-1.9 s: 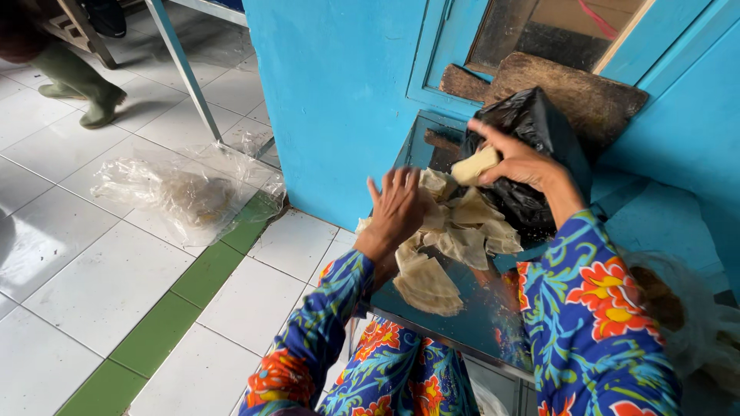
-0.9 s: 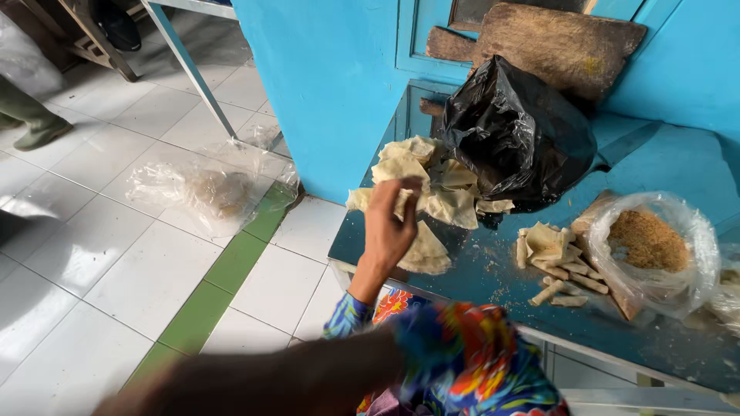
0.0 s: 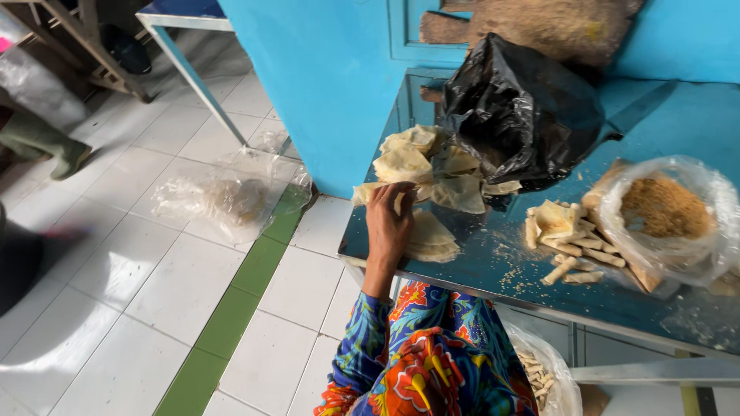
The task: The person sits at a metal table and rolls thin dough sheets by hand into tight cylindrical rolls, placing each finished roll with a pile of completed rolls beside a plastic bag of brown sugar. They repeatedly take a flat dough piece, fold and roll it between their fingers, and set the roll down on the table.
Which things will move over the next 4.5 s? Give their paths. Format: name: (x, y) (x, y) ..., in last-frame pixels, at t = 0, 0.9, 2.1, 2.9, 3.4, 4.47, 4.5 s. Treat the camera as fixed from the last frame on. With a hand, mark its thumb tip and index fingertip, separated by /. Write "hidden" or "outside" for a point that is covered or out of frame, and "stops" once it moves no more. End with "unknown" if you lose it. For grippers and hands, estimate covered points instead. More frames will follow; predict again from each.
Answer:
left hand: (411, 193)/(412, 186) (388, 210)/(391, 200) (465, 297)/(468, 272) (461, 296)/(464, 273) (461, 295)/(467, 272) (448, 262)/(453, 249) (448, 262)/(453, 248)
right hand: (180, 363)/(135, 312) (394, 184)/(382, 161) outside/(716, 287) outside (696, 380)/outside (590, 216)/(610, 184) (592, 216)/(615, 186)

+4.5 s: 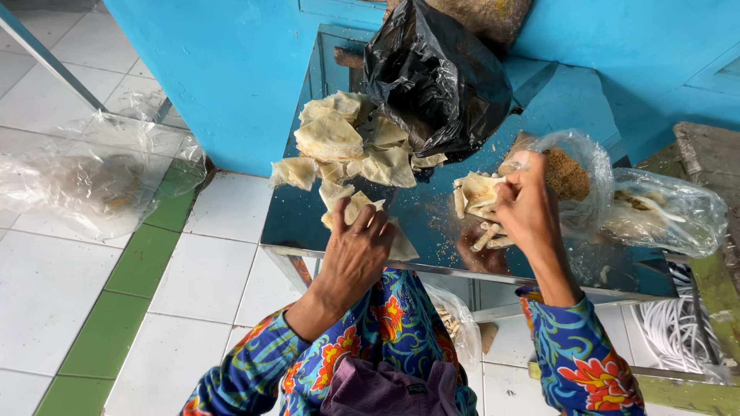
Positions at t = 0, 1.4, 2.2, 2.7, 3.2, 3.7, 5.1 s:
dough wrapper with brown filling: (482, 192) (430, 247) (427, 248) (429, 245) (430, 244) (426, 243) (425, 239)
left hand: (380, 242)/(383, 228) (387, 263)/(402, 233) (394, 258)/(404, 237) (395, 260)/(416, 236) (398, 258)/(416, 244) (398, 257)/(415, 247) (423, 237)/(418, 235)
right hand: (503, 187)/(521, 159) (469, 248)/(420, 227) (474, 247)/(435, 228) (462, 259)/(458, 224) (462, 253)/(457, 210) (442, 248)/(433, 209) (441, 247)/(440, 183)

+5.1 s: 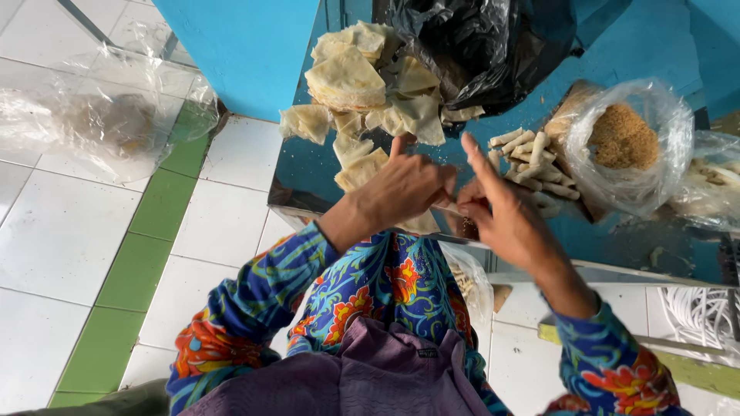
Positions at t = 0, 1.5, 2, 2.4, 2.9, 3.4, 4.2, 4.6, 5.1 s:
dough wrapper with brown filling: (449, 201) (455, 196) (449, 171) hidden hidden hidden hidden hidden hidden
thin translucent dough sheet: (420, 222) (420, 222) (420, 222) (444, 207) (454, 218) (448, 218) (456, 218) (454, 217) (447, 213)
left hand: (447, 198)/(441, 195) (433, 210)/(430, 189) (410, 223)/(414, 196) (438, 233)/(444, 215) (422, 245)/(445, 223) (417, 243)/(439, 223) (414, 243)/(432, 225) (418, 240)/(434, 224) (427, 236)/(430, 223)
right hand: (466, 210)/(473, 139) (482, 223)/(475, 172) (460, 178)/(463, 120) (561, 161)/(578, 104) (479, 213)/(435, 195) (489, 226)/(463, 199) (606, 154)/(617, 118) (548, 165)/(551, 136) (468, 238)/(467, 208)

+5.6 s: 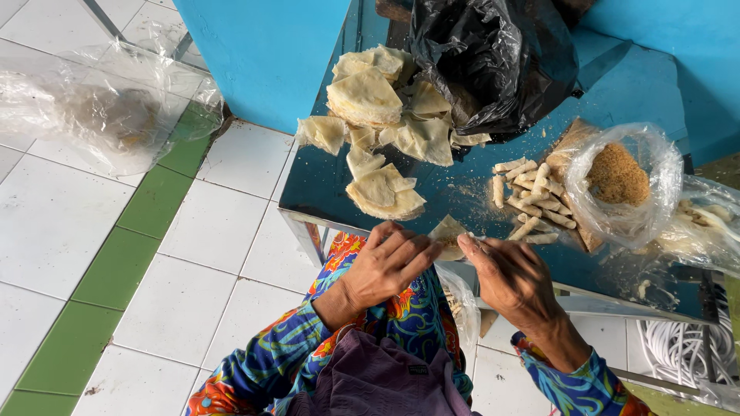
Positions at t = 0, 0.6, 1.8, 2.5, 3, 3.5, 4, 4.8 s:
thin translucent dough sheet: (447, 238) (450, 241) (450, 236) (450, 226) (446, 213) hidden hidden hidden
left hand: (420, 261)/(437, 244) (438, 248)/(446, 233) (433, 247)/(439, 233) (432, 245)/(433, 233) (437, 221)/(432, 178) (366, 217)/(373, 200) (369, 227)/(382, 204) (391, 201)/(377, 186)
right hand: (483, 256)/(468, 239) (462, 244)/(470, 183) (463, 246)/(459, 205) (470, 239)/(459, 207) (473, 236)/(463, 179) (530, 186)/(539, 134) (410, 166)/(403, 123) (396, 180)/(383, 131)

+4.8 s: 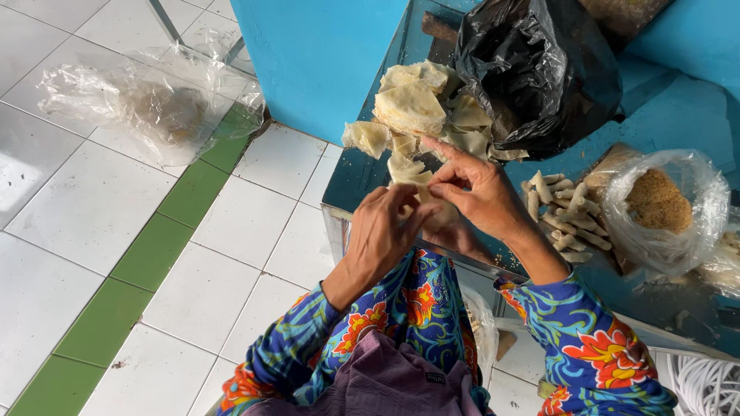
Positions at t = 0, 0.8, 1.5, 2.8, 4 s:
thin translucent dough sheet: (424, 192) (425, 185) (472, 209) (481, 209) (491, 219)
left hand: (428, 209)/(416, 193) (419, 185)/(422, 182) (466, 224)/(475, 209) (473, 224)/(482, 211) (464, 228)/(481, 214)
right hand: (434, 189)/(426, 141) (419, 207)/(448, 149) (467, 237)/(484, 197) (478, 238)/(500, 199) (579, 288)/(595, 261)

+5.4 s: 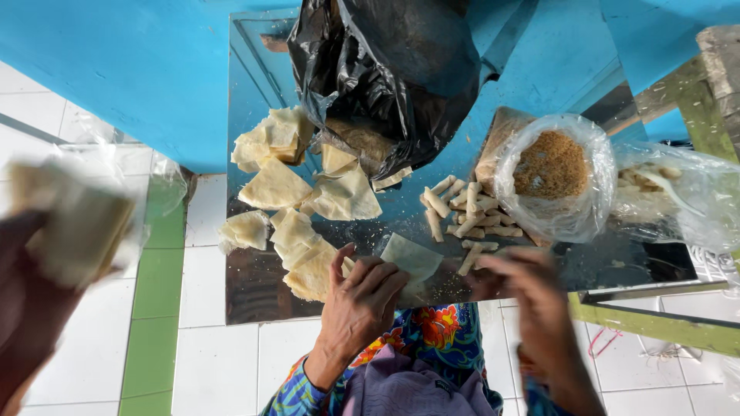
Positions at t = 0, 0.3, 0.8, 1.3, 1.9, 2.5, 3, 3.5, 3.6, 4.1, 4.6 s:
thin translucent dough sheet: (410, 258) (403, 260) (404, 258) (411, 257) (409, 259) (412, 258) (412, 257) (400, 257) (393, 254) (403, 259) (406, 257)
right hand: (513, 280)/(487, 264) (421, 271)/(382, 236) (423, 260)/(389, 229) (441, 261)/(404, 234) (558, 207)/(541, 182) (545, 166)/(538, 142) (560, 184)/(556, 150) (415, 254)/(417, 246) (399, 270)/(398, 252) (423, 283)/(422, 256) (435, 275)/(427, 245)

